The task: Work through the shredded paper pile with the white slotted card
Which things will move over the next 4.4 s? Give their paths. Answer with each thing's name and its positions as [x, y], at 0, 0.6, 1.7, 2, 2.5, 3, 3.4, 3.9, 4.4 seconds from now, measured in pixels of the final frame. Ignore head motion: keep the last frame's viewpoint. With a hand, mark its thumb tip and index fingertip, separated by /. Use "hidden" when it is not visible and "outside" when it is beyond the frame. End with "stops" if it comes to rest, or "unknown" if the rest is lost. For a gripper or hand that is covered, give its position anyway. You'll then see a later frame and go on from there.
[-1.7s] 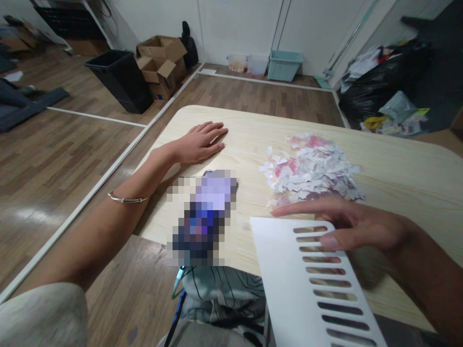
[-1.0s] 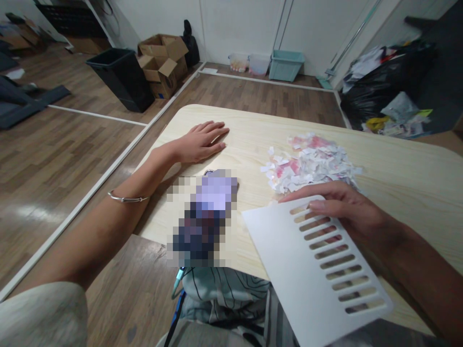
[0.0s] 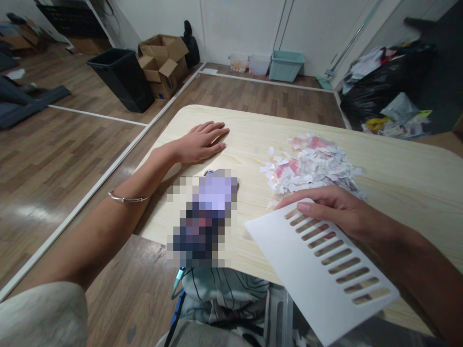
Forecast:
white slotted card: [320, 265] [323, 261] [332, 273] [328, 279] [319, 276] [323, 282] [316, 282] [310, 279] [300, 278]
left hand: [224, 146]/[230, 131] [223, 147]/[229, 131] [224, 147]/[229, 132] [224, 143]/[231, 132] [224, 137]/[229, 135] [223, 138]/[229, 135] [225, 137]/[228, 132] [232, 128]/[230, 124] [231, 131]/[230, 123]
right hand: [286, 204]/[272, 212] [290, 204]/[274, 209] [285, 218]/[279, 224] [281, 223]/[276, 231] [279, 218]/[269, 221] [278, 224]/[269, 232] [270, 223]/[265, 227] [280, 218]/[261, 226] [275, 226]/[261, 229]

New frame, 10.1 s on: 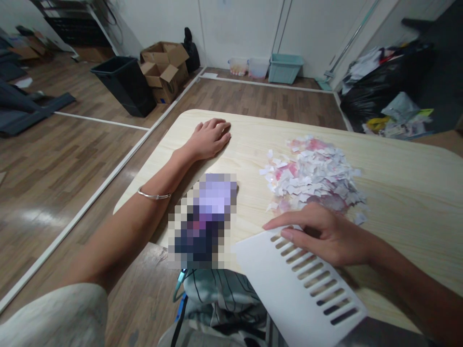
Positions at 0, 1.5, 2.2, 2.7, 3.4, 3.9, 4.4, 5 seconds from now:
white slotted card: [298, 287] [329, 285] [279, 265] [272, 259] [294, 272] [288, 259] [296, 241] [306, 245]
right hand: [276, 232]/[259, 233] [346, 238]/[348, 245] [322, 256]/[315, 237] [310, 247]/[309, 232] [343, 245]/[341, 241] [328, 233]/[327, 223] [330, 208]/[336, 218] [337, 200]/[342, 215]

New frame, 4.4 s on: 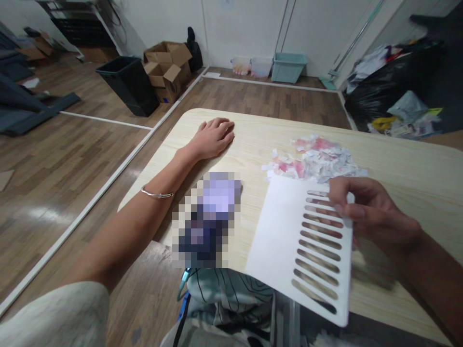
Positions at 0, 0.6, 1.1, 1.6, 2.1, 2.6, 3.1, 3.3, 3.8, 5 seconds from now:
white slotted card: [302, 243] [312, 247] [324, 248] [301, 250] [308, 256] [318, 267] [353, 236] [367, 223] [375, 221] [356, 231]
right hand: [338, 209]/[344, 219] [346, 201]/[349, 216] [377, 208]/[382, 226] [318, 234]/[318, 206] [304, 210]/[294, 205] [301, 211]/[285, 209] unknown

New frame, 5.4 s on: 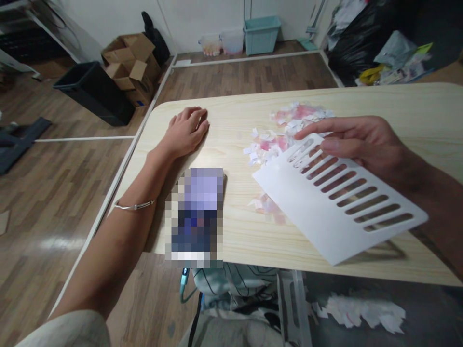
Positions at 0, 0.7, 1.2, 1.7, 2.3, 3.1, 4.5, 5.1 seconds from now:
white slotted card: [336, 198] [345, 203] [351, 207] [375, 221] [334, 223] [350, 218] [353, 218] [345, 224]

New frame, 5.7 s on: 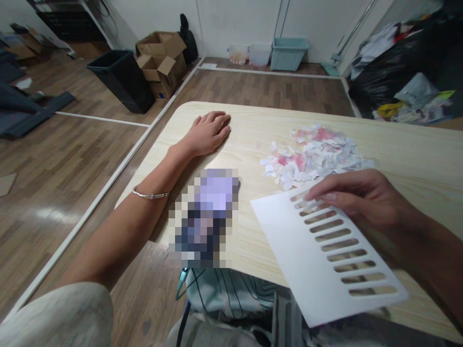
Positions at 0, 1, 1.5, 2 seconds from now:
white slotted card: [326, 254] [371, 231] [383, 241] [397, 242]
right hand: [305, 194]/[300, 200] [340, 167]/[318, 153] [342, 182]/[321, 168] [346, 185]/[328, 173]

